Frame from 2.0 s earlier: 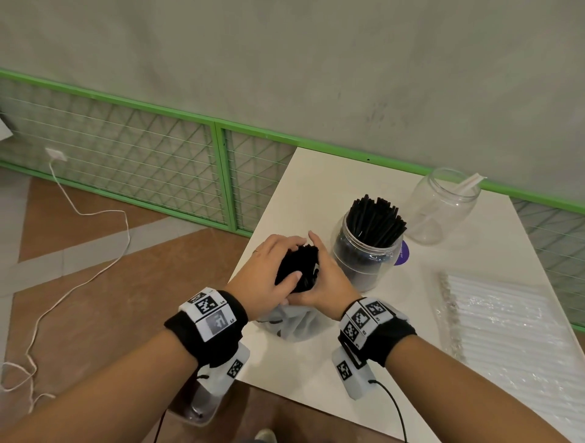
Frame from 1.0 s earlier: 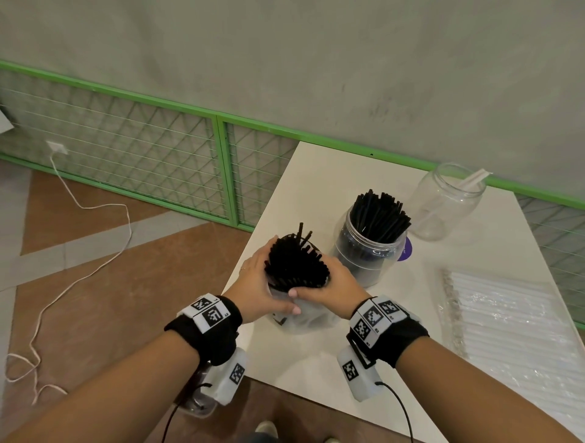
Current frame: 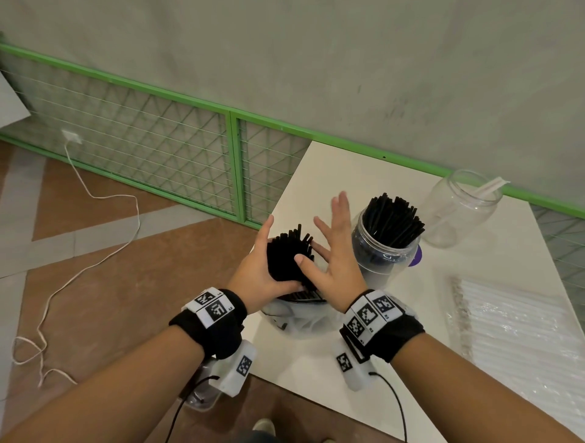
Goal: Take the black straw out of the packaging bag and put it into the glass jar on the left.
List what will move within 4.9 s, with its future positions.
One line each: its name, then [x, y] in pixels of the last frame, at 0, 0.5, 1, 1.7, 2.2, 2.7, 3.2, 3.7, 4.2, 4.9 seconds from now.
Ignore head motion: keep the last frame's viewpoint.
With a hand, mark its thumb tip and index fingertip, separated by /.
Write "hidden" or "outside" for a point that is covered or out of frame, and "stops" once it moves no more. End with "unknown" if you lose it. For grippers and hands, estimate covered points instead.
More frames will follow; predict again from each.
translucent plastic bag of black straws: [300, 311] [300, 313] [299, 316] [307, 313] [310, 312] [312, 310] stops
bundle of black straws: hidden hidden hidden [343, 247] [371, 235] [453, 189] [416, 205] [402, 222] [383, 219] hidden
left hand: [306, 283]/[270, 214] [300, 273]/[284, 223] [309, 305]/[285, 229] [298, 274]/[287, 232] stops
right hand: [295, 256]/[330, 197] [314, 297]/[326, 240] [287, 282]/[296, 252] [324, 240]/[330, 232] [358, 212]/[362, 212] [458, 150]/[467, 153] [405, 179]/[421, 178] [418, 188]/[433, 181] [373, 207]/[387, 184] [368, 219]/[366, 198]

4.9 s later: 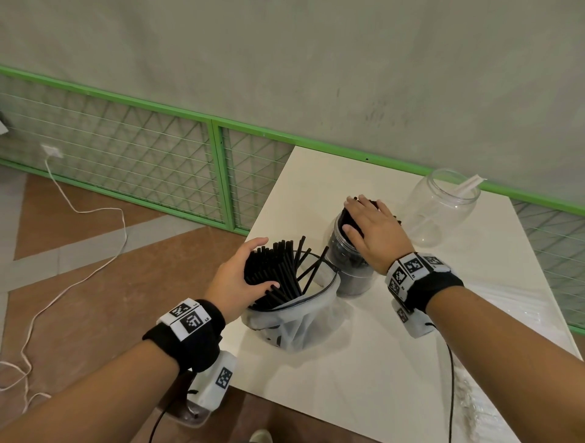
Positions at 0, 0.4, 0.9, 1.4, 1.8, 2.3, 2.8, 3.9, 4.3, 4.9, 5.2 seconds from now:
translucent plastic bag of black straws: [292, 317] [293, 316] [293, 314] [292, 315] [289, 325] [286, 328] [289, 332] [291, 323] [293, 321] [294, 318] [293, 316]
bundle of black straws: hidden hidden hidden hidden hidden hidden [300, 271] [314, 269] [325, 257] [372, 228] [429, 201]
left hand: [276, 284]/[268, 239] [274, 282]/[267, 239] [275, 282]/[267, 237] [274, 281]/[266, 238] [272, 268]/[269, 240] [278, 286]/[273, 246] [270, 346]/[247, 270] [274, 299]/[264, 272] [274, 298]/[264, 273] [279, 294]/[269, 267] [277, 292]/[268, 266]
right hand: [346, 224]/[344, 203] [333, 221]/[342, 198] [348, 211]/[353, 201] [343, 239]/[339, 236] [289, 290]/[304, 249] [270, 299]/[291, 234] [281, 281]/[288, 258] [293, 274]/[303, 259] [305, 257]/[311, 256] [362, 205]/[363, 204] [425, 176]/[433, 175]

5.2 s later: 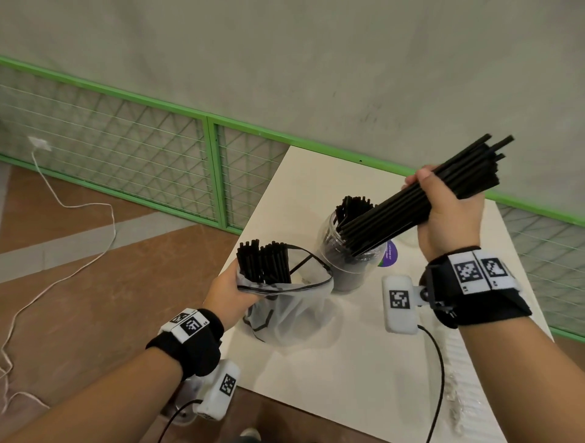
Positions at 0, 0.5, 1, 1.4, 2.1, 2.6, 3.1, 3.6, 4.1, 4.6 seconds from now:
translucent plastic bag of black straws: [287, 311] [285, 309] [285, 308] [298, 320] [311, 325] stops
bundle of black straws: [420, 199] [416, 186] [412, 168] [409, 203] [381, 222] [405, 209] [402, 205] [396, 190] [405, 180] [397, 193]
left hand: [272, 287]/[263, 261] [266, 287]/[261, 258] [265, 288]/[258, 258] [280, 296]/[265, 263] [369, 293]/[348, 244] [372, 287]/[367, 258] [338, 246]/[343, 235] [361, 244]/[344, 222] [353, 229]/[344, 195] [350, 226]/[340, 194]
right hand: [418, 176]/[425, 175] [423, 159]/[436, 159] [403, 145]/[410, 143] [406, 177]/[415, 178] [370, 198]/[376, 198] [353, 237]/[359, 231] [367, 225]/[372, 223] [369, 191]/[372, 194] [373, 187]/[378, 190] [360, 210]/[374, 197]

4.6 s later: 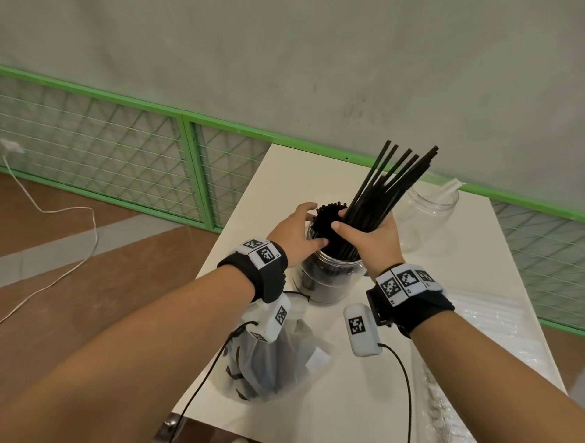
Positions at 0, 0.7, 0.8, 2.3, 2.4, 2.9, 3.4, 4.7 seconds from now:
bundle of black straws: [375, 203] [346, 237] [344, 241] hidden hidden hidden hidden hidden
left hand: [325, 240]/[314, 204] [323, 252]/[320, 207] [324, 256]/[318, 208] [349, 269]/[342, 209] [347, 267]/[340, 205] [339, 235]/[341, 186] [322, 240]/[311, 210] [366, 266]/[327, 193]
right hand: [334, 224]/[350, 207] [356, 196]/[344, 197] [357, 208]/[350, 194] [329, 257]/[338, 207] [331, 256]/[346, 202] [337, 233]/[371, 195] [338, 255]/[366, 213] [355, 252]/[376, 217]

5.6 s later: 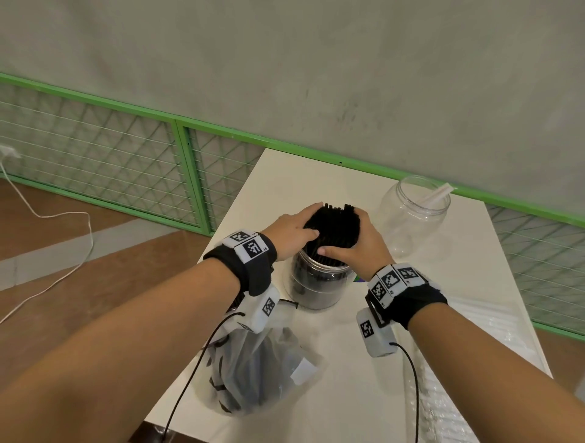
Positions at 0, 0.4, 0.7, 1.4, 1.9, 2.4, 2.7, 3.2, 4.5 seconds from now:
translucent plastic bag of black straws: [261, 365] [261, 365] [261, 365] [243, 370] [246, 370] [244, 346] [238, 343] [252, 336] [258, 359]
bundle of black straws: hidden hidden hidden hidden hidden hidden hidden [278, 274] [321, 262]
left hand: [318, 232]/[320, 203] [316, 235]/[316, 197] [285, 237]/[289, 201] [228, 359]/[195, 320] [233, 353]/[221, 323] [234, 319]/[232, 300] [233, 309]/[232, 293] [245, 313]/[234, 276] [233, 328]/[213, 283]
right hand: [317, 250]/[345, 209] [324, 251]/[358, 204] [334, 252]/[376, 208] [254, 334]/[262, 323] [251, 319]/[272, 298] [226, 322]/[245, 280] [219, 326]/[232, 289] [251, 276]/[268, 261] [288, 265]/[284, 272]

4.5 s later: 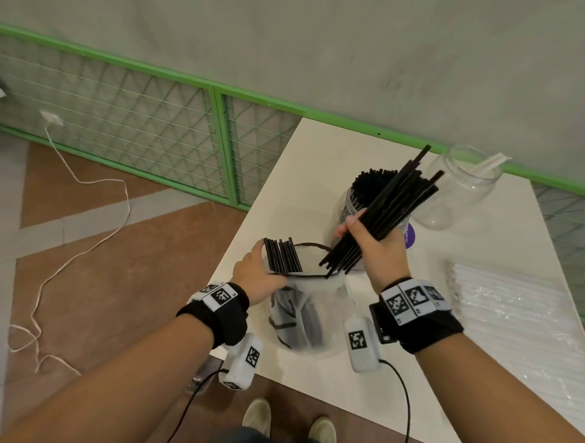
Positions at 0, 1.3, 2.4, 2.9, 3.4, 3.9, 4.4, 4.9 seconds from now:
bundle of black straws: [382, 216] [448, 169] [420, 151] [426, 156] [408, 187] hidden hidden hidden
left hand: [285, 278]/[263, 239] [362, 215]/[377, 209] [368, 207]/[366, 164] [453, 162]/[447, 152] [408, 207]/[400, 172] [359, 225]/[340, 180] [399, 232]/[369, 177] [386, 197]/[373, 166]
right hand: [347, 219]/[346, 223] [398, 201]/[395, 208] [372, 183]/[375, 190] [373, 199]/[382, 190] [394, 179]/[406, 152] [366, 203]/[365, 177] [378, 214]/[388, 180] [380, 194]/[404, 170]

